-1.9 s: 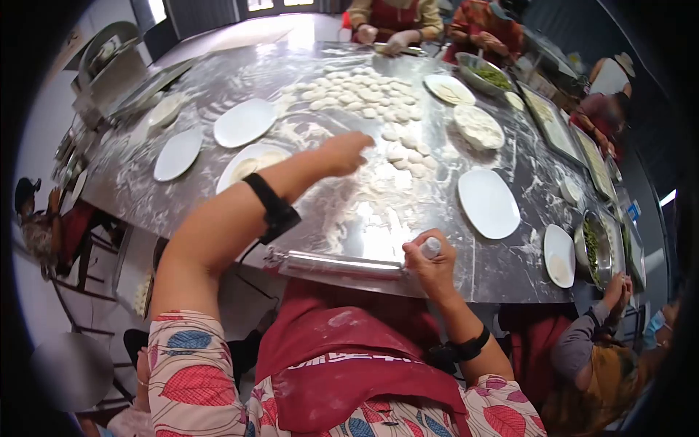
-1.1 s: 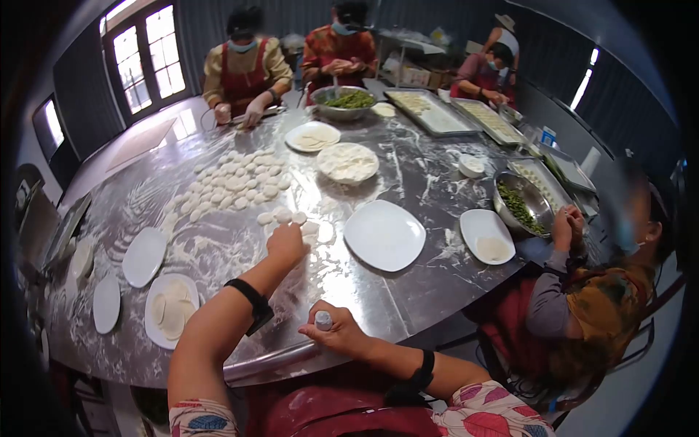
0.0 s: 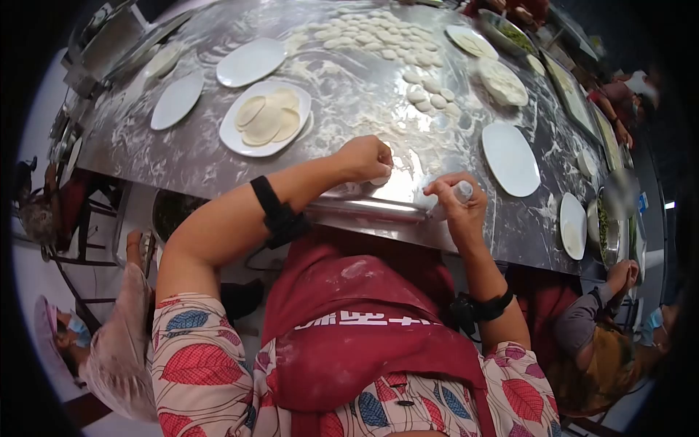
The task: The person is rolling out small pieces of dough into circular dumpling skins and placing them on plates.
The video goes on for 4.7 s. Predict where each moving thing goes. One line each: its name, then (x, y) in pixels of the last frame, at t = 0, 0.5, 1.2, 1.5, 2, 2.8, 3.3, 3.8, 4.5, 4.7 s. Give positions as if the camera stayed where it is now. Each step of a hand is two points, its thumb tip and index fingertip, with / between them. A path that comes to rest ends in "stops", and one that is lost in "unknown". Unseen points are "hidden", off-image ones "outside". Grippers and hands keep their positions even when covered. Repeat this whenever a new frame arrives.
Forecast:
steel rolling pin with upright handle: (366, 208) (363, 206) (365, 194) (364, 185) (367, 192) (364, 184) (367, 191) (362, 183) (353, 209) (361, 208)
small dough piece: (380, 178) (377, 182) (380, 174) (385, 166) (386, 173) (390, 164) (390, 172) (384, 165) (259, 117) (259, 117)
left hand: (386, 174)/(385, 170) (375, 171)/(374, 165) (376, 171)/(376, 167) (379, 170)/(379, 166) (378, 171)/(378, 167) (389, 165)/(384, 164) (390, 173)/(387, 170) (384, 168)/(383, 165) (258, 81)/(247, 74) (315, 61)/(307, 52)
right hand: (437, 183)/(439, 183) (432, 166)/(443, 172) (428, 149)/(439, 155) (420, 133)/(432, 140) (427, 148)/(439, 153) (419, 130)/(431, 138) (424, 141)/(437, 150) (424, 136)/(435, 142) (433, 183)/(444, 188) (435, 182)/(444, 184)

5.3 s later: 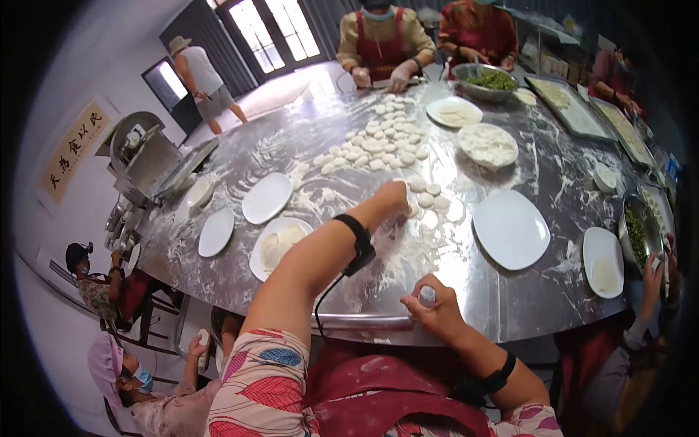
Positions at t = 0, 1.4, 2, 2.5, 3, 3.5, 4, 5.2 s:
steel rolling pin with upright handle: (358, 322) (363, 311) (363, 318) (361, 317) (357, 314) (366, 306) (359, 305) (379, 310)
small dough piece: (410, 206) (375, 292) (373, 300) (374, 301) (374, 296) (376, 293) (376, 288) (384, 286)
left hand: (407, 213)/(400, 199) (375, 296)/(377, 289) (370, 297)/(368, 290) (371, 298)/(366, 294) (368, 294)/(367, 293) (372, 293)/(371, 289) (378, 295)/(374, 289) (372, 284)/(373, 280)
right hand: (403, 298)/(416, 295) (404, 271)/(413, 272) (407, 285)/(418, 287) (403, 277)/(418, 273) (401, 273)/(418, 264) (397, 265)/(410, 267) (396, 259)/(407, 265) (602, 192)/(614, 188)

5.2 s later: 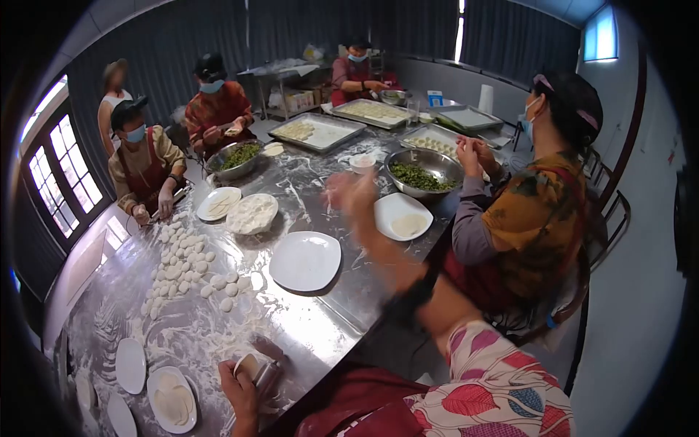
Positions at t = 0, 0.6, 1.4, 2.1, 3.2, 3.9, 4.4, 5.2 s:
steel rolling pin with upright handle: (260, 388) (260, 388) (262, 392) (243, 391) (250, 394) (260, 407) (255, 412) (262, 402)
small dough piece: (248, 367) (249, 366) (256, 369) (246, 365) (252, 366) (253, 381) (174, 394) (174, 394)
left hand: (240, 372)/(238, 369) (243, 372)/(240, 368) (244, 371)/(244, 367) (245, 368)/(242, 369) (245, 372)/(245, 369) (241, 382)/(238, 378) (152, 362)/(145, 358) (230, 305)/(217, 294)
right hand: (336, 185)/(348, 172) (418, 145)/(415, 146) (264, 360)/(264, 357) (220, 335)/(230, 332) (239, 346)/(248, 340) (263, 361)/(270, 358) stops

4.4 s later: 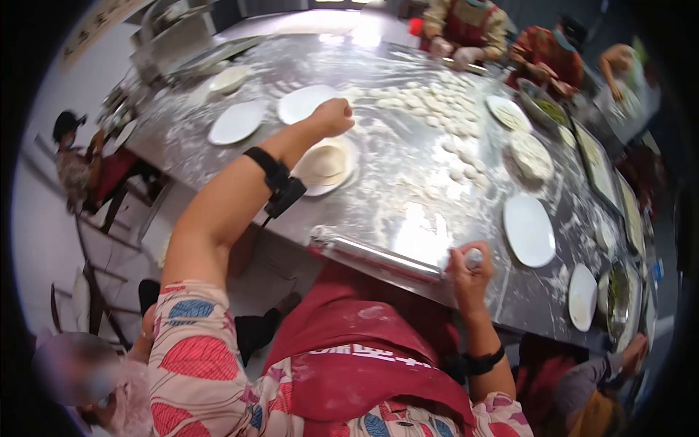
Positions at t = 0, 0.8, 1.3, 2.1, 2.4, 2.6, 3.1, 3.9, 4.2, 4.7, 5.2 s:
steel rolling pin with upright handle: (380, 258) (397, 261) (403, 257) (405, 250) (402, 257) (404, 256) (404, 259) (404, 250) (399, 250) (401, 245) (403, 243)
small dough piece: hidden (459, 177) (418, 245) (411, 239) (407, 246) (410, 242) (413, 244) (410, 235) (409, 239) (410, 233) (411, 230)
left hand: (350, 125)/(346, 116) (458, 179)/(458, 160) (420, 248)/(419, 244) (414, 241)/(413, 236) (402, 241)/(402, 235) (408, 243)/(407, 238) (411, 239)/(411, 234) (412, 237)/(409, 234) (407, 240)/(404, 233) (410, 235)/(408, 228) (414, 233)/(411, 228)
right hand: (453, 249)/(462, 254) (449, 249)/(459, 252) (452, 241)/(460, 244) (452, 219)/(462, 225) (453, 231)/(463, 237) (452, 229)/(462, 233) (452, 236)/(465, 237) (451, 214)/(468, 214) (450, 220)/(464, 225) (447, 210)/(464, 213) (449, 208)/(462, 211)

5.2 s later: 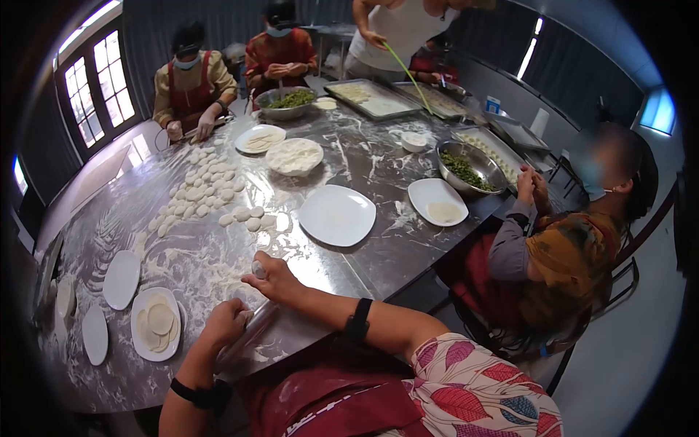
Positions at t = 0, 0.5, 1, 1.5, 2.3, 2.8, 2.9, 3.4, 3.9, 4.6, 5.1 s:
steel rolling pin with upright handle: (248, 331) (249, 329) (248, 329) (249, 332) (253, 359) (250, 351) (244, 338) (249, 341) (257, 359) (251, 360) (256, 349)
small dough piece: (245, 316) (249, 313) (249, 312) (251, 316) (253, 317) (253, 317) (250, 312) (252, 321) (256, 324) (154, 341) (154, 341)
left hand: (247, 316)/(245, 314) (251, 314)/(247, 312) (250, 316)/(246, 313) (249, 317)/(249, 315) (232, 323)/(237, 311) (241, 319)/(240, 315) (242, 316)/(239, 314) (244, 324)/(245, 319) (244, 326)/(241, 317) (150, 281)/(148, 280) (253, 221)/(243, 225)
right hand: (246, 280)/(258, 270) (243, 278)/(257, 264) (248, 283)/(261, 269) (250, 285)/(263, 272) (276, 313)/(288, 309) (267, 301)/(278, 298) (251, 284)/(261, 280) (259, 293)/(272, 285) (277, 316)/(285, 311) (285, 313)/(290, 309) (283, 321)/(290, 316)

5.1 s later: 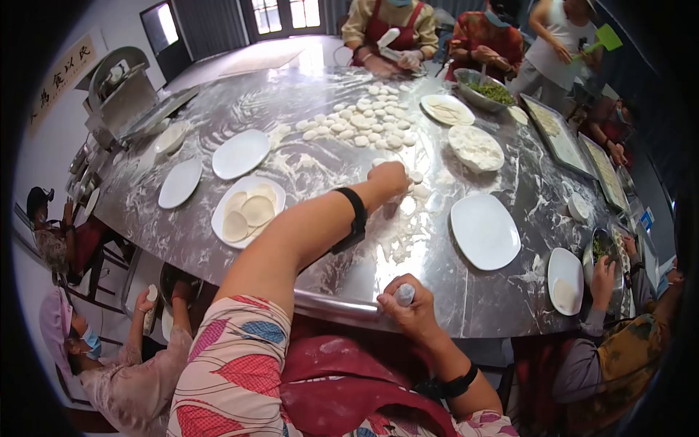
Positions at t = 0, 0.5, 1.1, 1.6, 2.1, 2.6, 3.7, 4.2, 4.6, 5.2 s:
steel rolling pin with upright handle: (333, 305) (331, 307) (324, 300) (330, 293) (338, 284) (323, 300) (325, 280) (328, 286) (327, 281) (324, 299)
small dough piece: hidden (396, 191) (355, 266) (346, 256) (343, 267) (340, 277) (346, 265) (347, 269) (351, 262) (348, 277)
left hand: (409, 184)/(396, 180) (398, 191)/(397, 179) (349, 272)/(355, 262) (338, 268)/(342, 264) (338, 266)/(341, 264) (343, 276)/(338, 267) (348, 269)/(345, 265) (341, 264)/(341, 261) (346, 263)/(346, 257) (342, 269)/(345, 264)
right hand: (380, 298)/(389, 299) (378, 297)/(389, 297) (377, 278)/(388, 273) (378, 250)/(386, 260) (376, 239)/(388, 246) (378, 266)/(389, 275) (374, 236)/(384, 244) (377, 250)/(388, 257) (371, 235)/(385, 243) (381, 267)/(392, 274)

